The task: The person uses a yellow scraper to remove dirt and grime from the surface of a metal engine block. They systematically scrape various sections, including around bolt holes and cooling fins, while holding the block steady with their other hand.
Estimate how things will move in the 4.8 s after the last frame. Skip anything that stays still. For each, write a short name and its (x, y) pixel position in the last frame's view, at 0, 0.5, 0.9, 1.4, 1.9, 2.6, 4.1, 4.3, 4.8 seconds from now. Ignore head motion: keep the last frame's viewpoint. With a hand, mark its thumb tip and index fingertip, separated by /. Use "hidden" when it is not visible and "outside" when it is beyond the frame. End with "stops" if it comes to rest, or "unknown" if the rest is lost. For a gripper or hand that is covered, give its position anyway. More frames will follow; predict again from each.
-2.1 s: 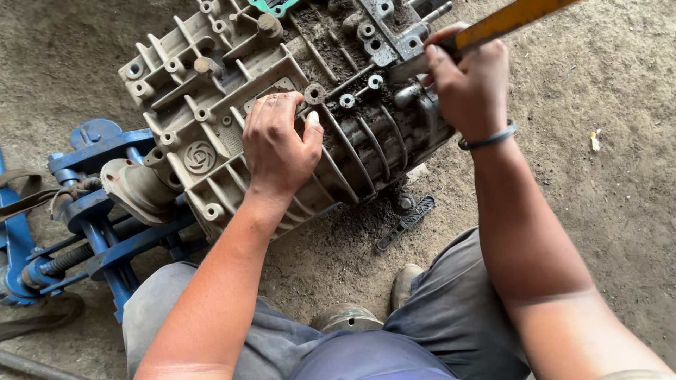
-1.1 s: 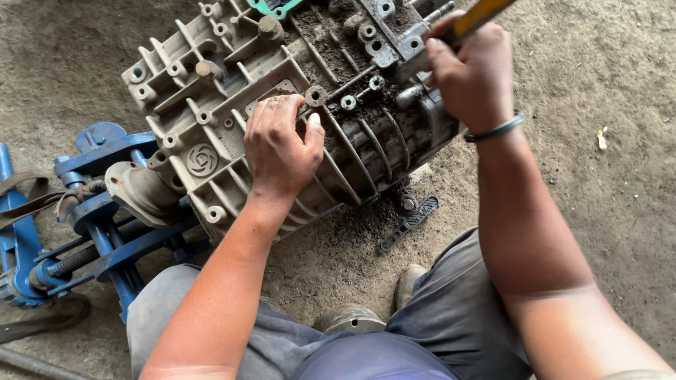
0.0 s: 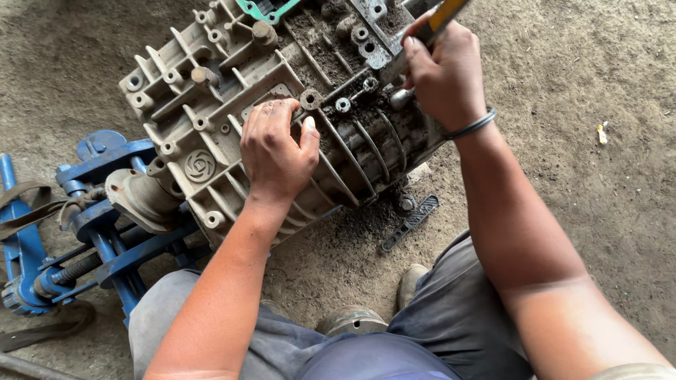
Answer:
yellow hacksaw blade scraper: (435, 23) (437, 17) (436, 16) (413, 20) (408, 22) (443, 15) (485, 34) (460, 53) (451, 109)
right hand: (410, 36)/(404, 39) (409, 42)/(413, 69) (412, 40)/(419, 70) (398, 40)/(407, 67) (387, 48)/(395, 75) (416, 41)/(422, 75) (416, 63)/(422, 89) (414, 68)/(419, 90) (416, 67)/(427, 91)

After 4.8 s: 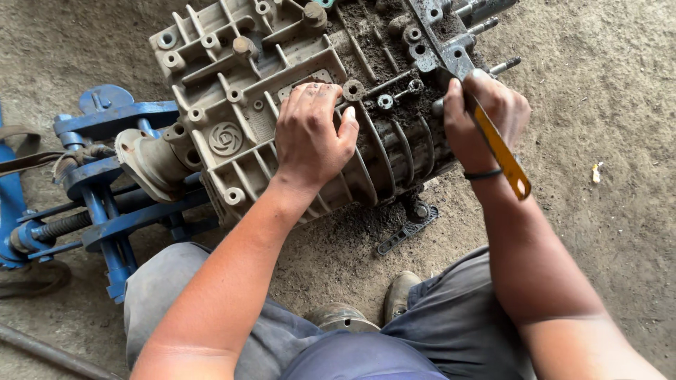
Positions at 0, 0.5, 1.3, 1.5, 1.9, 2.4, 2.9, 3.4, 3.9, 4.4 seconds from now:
yellow hacksaw blade scraper: (484, 125) (477, 131) (511, 121) (493, 112) (521, 107) (510, 110) (544, 105) (540, 106) (534, 102) (529, 106)
right hand: (458, 78)/(464, 103) (464, 85)/(464, 113) (466, 82)/(463, 104) (457, 73)/(462, 94) (443, 89)/(453, 99) (457, 79)/(465, 83) (460, 85)/(469, 94) (464, 91)/(473, 96) (461, 72)/(465, 79) (453, 79)/(461, 81)

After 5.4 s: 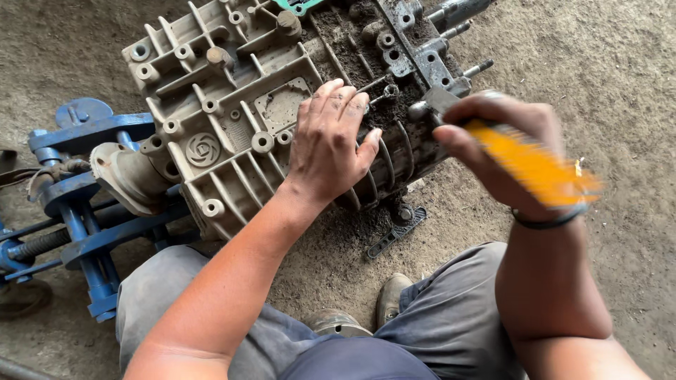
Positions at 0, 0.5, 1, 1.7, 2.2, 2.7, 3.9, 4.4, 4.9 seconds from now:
yellow hacksaw blade scraper: (502, 142) (416, 170) (401, 154) (523, 95) (492, 114) (474, 131) (446, 149) (449, 145) (470, 138)
left hand: (376, 130)/(360, 94) (367, 126)/(359, 99) (366, 129)/(358, 103) (366, 129)/(359, 106) (366, 129)/(359, 106) (367, 126)/(361, 107) (367, 122)/(360, 106) (361, 126)/(357, 113) (359, 128)/(356, 114)
right hand: (441, 133)/(446, 118) (391, 178)/(407, 145) (392, 141)/(401, 135) (469, 91)/(466, 64) (463, 97)/(453, 100) (452, 100)/(444, 103) (434, 113)/(430, 108) (437, 114)/(439, 114) (433, 112)/(436, 108)

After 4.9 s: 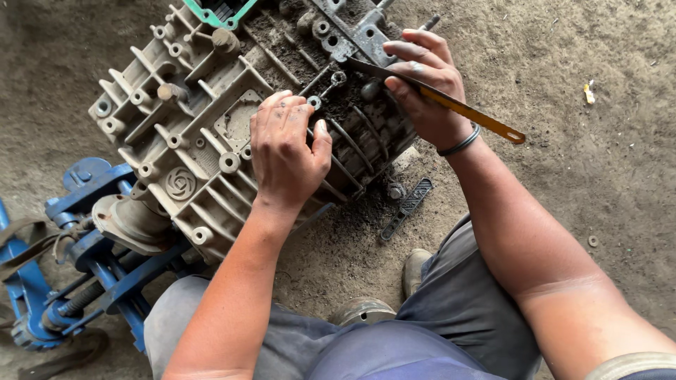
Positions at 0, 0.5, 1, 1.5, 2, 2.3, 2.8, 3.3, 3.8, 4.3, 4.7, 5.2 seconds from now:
yellow hacksaw blade scraper: (431, 94) (451, 82) (451, 41) (463, 32) (423, 31) (396, 43) (401, 52) (367, 23) outside (414, 0) (357, 53) outside
left hand: (316, 120)/(309, 108) (313, 120)/(308, 108) (317, 120)/(311, 108) (319, 114)/(309, 100) (295, 100)/(292, 101) (219, 75)/(179, 56) (190, 74)/(146, 63) (190, 75)/(147, 65) (190, 73)/(150, 66) (189, 74)/(153, 68) (187, 75)/(149, 66) (186, 72)/(154, 68)
right hand: (384, 80)/(387, 74) (397, 69)/(400, 78) (391, 51)/(397, 56) (406, 26)/(398, 29) (370, 53)/(373, 50) (360, 53)/(361, 51) (350, 65)/(351, 58) (343, 53)/(340, 51) (332, 29)/(335, 31) (359, 39)/(353, 35) (337, 62)/(339, 58) (345, 36)/(343, 47)

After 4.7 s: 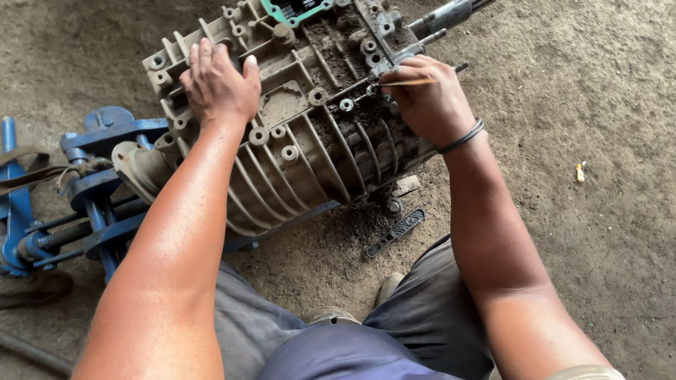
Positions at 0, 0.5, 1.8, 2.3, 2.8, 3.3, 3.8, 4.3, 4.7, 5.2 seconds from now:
yellow hacksaw blade scraper: (402, 83) (416, 32) (441, 49) (431, 56) (424, 54) (438, 48) (424, 49) (442, 44) (437, 44) (444, 57)
right hand: (383, 86)/(386, 83) (395, 68)/(391, 76) (404, 86)/(400, 94) (396, 90)/(396, 95) (398, 79)/(394, 91) (411, 70)/(407, 83) (405, 70)/(404, 86) (401, 71)/(399, 82) (403, 74)/(399, 86) (411, 74)/(402, 76)

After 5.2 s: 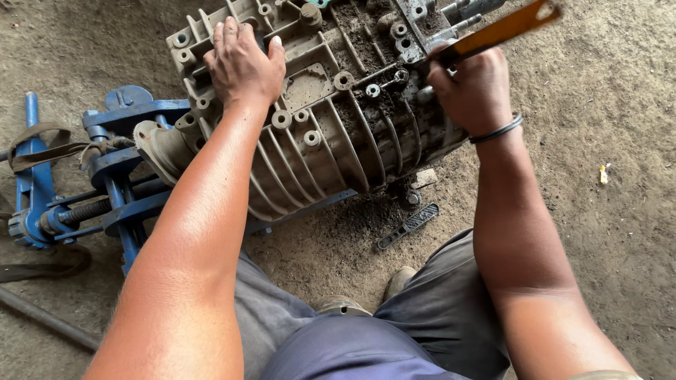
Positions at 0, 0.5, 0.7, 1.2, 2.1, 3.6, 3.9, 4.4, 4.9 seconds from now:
yellow hacksaw blade scraper: (477, 42) (476, 34) (486, 32) (481, 38) (444, 107) (480, 93) (482, 113) (487, 115) (469, 125)
right hand: (440, 60)/(430, 62) (444, 70)/(434, 82) (447, 65)/(436, 70) (434, 71)/(430, 78) (427, 99)/(424, 95) (431, 99)/(429, 106) (428, 98)/(426, 100) (433, 105)/(435, 101) (426, 98)/(427, 95)

